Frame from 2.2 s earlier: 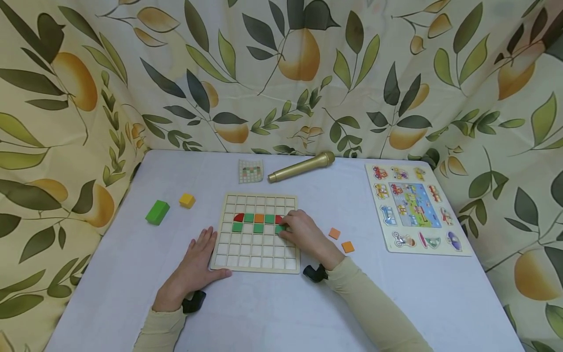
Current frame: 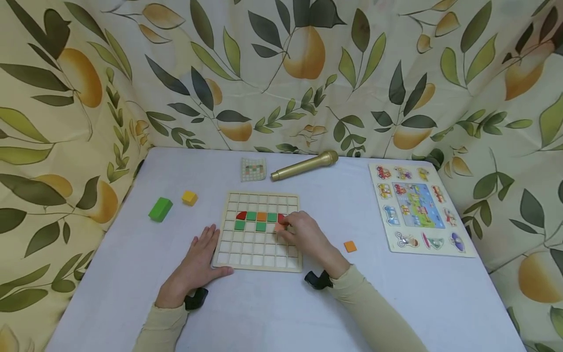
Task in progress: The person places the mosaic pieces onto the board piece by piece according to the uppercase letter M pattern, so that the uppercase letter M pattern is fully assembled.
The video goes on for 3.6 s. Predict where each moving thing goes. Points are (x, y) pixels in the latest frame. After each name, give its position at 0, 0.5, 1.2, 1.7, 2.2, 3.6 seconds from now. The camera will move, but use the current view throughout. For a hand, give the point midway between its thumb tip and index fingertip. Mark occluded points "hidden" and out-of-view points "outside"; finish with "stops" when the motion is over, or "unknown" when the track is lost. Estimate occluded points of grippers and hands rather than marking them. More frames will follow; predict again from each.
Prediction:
orange square mosaic tile: (279, 229) (240, 233) stops
orange square mosaic tile: (350, 246) (350, 246) (350, 246) (350, 246) (349, 245) (296, 238)
right hand: (288, 229) (252, 235) (249, 236) (291, 233) (348, 240) (307, 239)

